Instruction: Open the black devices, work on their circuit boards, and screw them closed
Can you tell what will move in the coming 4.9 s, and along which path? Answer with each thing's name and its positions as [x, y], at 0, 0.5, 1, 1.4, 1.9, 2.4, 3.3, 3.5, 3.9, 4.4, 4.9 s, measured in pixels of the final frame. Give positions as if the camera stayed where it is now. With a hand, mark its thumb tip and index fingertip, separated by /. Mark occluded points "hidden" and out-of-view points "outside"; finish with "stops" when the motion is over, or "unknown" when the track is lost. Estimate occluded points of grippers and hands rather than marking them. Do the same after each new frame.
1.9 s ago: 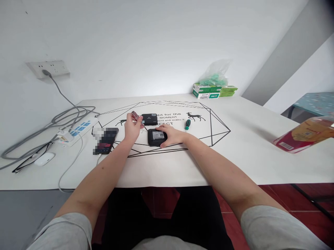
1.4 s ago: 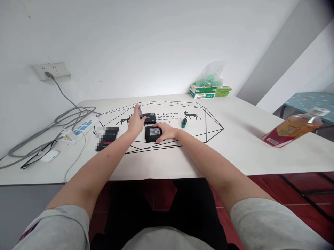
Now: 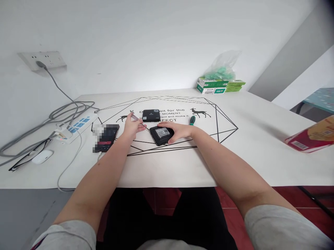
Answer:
pink and blue handled screwdriver: [137, 121] [141, 124] [133, 129] stops
black device cover with metal plate: [162, 134] [162, 134] [161, 134] [161, 132] [161, 131] [168, 121] [162, 146] stops
black device case shell: [162, 138] [162, 138] [160, 138] [161, 137] [163, 138] [167, 137] [159, 130] stops
green circuit board: hidden hidden hidden hidden hidden [166, 135] [159, 128] [159, 128] [157, 129] [159, 131] [159, 127]
left hand: [143, 120]/[133, 113] [148, 124]/[139, 117] [135, 127]/[134, 120] [154, 141]/[155, 124] [161, 146]/[160, 125] [161, 145]/[161, 129] [154, 136]/[152, 128] [154, 136]/[151, 127] [155, 136]/[152, 119] [155, 135]/[152, 118] [152, 126]/[155, 121]
right hand: [168, 144]/[157, 126] [169, 144]/[157, 126] [159, 145]/[153, 124] [159, 143]/[153, 128] [160, 141]/[158, 127] [169, 122]/[164, 112] [175, 155]/[171, 142] [174, 151]/[169, 142] [159, 131]/[156, 128] [155, 130]/[154, 130] [154, 123]/[155, 124]

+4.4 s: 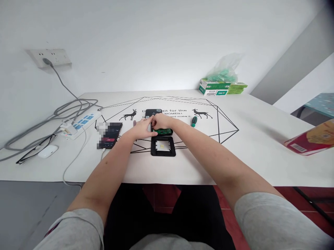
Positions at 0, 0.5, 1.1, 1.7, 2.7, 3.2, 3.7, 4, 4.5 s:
green and black screwdriver: [194, 122] [194, 122] hidden hidden hidden [191, 113] [164, 120] stops
green circuit board: [162, 129] [163, 125] [180, 119] hidden [183, 128] stops
left hand: [157, 134]/[155, 117] [155, 125]/[158, 120] [159, 134]/[155, 125] [155, 133]/[151, 123] [158, 131]/[157, 121] [158, 152]/[156, 143] stops
right hand: [157, 129]/[157, 129] [157, 122]/[157, 123] [178, 116]/[180, 113] unknown

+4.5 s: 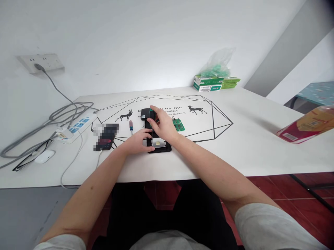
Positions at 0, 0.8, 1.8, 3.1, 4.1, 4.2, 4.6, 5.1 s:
left hand: [154, 149]/[153, 142] [155, 150]/[153, 131] [153, 145]/[150, 130] [150, 142]/[147, 129] stops
right hand: [148, 119]/[147, 107] [152, 116]/[146, 110] [152, 119]/[152, 110] [156, 118]/[150, 110] [156, 118]/[150, 111] [158, 117]/[149, 111] [153, 119]/[149, 111] [155, 120]/[150, 111]

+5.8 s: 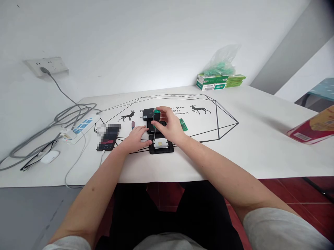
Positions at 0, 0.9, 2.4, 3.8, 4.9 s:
green and black screwdriver: [157, 118] [158, 116] [155, 123] stops
left hand: [152, 141]/[150, 130] [149, 135]/[149, 137] [153, 148]/[155, 129] stops
right hand: [152, 122]/[154, 110] [155, 118]/[159, 106] [151, 126]/[152, 113] [151, 126]/[152, 118] [150, 127]/[155, 117]

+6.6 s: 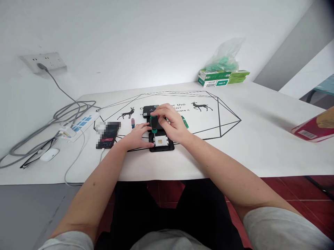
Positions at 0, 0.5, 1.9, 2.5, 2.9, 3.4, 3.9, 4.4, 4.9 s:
green and black screwdriver: [154, 124] [157, 123] [155, 123] [155, 120] [174, 109] [170, 111] [171, 110] [168, 114] [167, 116]
left hand: [154, 146]/[155, 129] [154, 146]/[155, 130] [153, 145]/[152, 144] [153, 143]/[152, 143] [145, 129]/[145, 129] [141, 123]/[141, 124] [141, 124]/[142, 128] [149, 127]/[150, 126] [157, 145]/[155, 136]
right hand: [160, 117]/[151, 117] [156, 120]/[153, 113] [158, 116]/[151, 113] [154, 119]/[154, 109] [171, 106]/[175, 97] [168, 110]/[170, 102] [168, 110]/[170, 102] [165, 114]/[166, 106] [161, 117]/[165, 109]

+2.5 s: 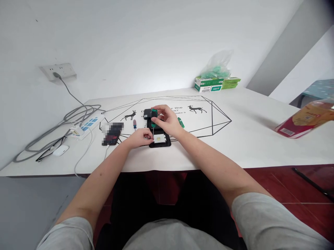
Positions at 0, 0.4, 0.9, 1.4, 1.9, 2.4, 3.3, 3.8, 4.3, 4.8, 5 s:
green and black screwdriver: [154, 119] [171, 110] [167, 112] [168, 111] [165, 114] [164, 116] stops
left hand: [152, 141]/[152, 141] [145, 129]/[146, 129] [141, 124]/[142, 125] [142, 125]/[142, 128] [149, 127]/[150, 126] [156, 143]/[155, 136] [157, 143]/[155, 135] [157, 143]/[155, 136] [157, 144]/[155, 135] [155, 148]/[155, 138] [156, 147]/[153, 139]
right hand: [152, 118]/[153, 110] [168, 107]/[171, 100] [165, 111]/[167, 105] [165, 111]/[167, 104] [163, 114]/[163, 107] [159, 116]/[163, 110] [165, 108]/[166, 109] stops

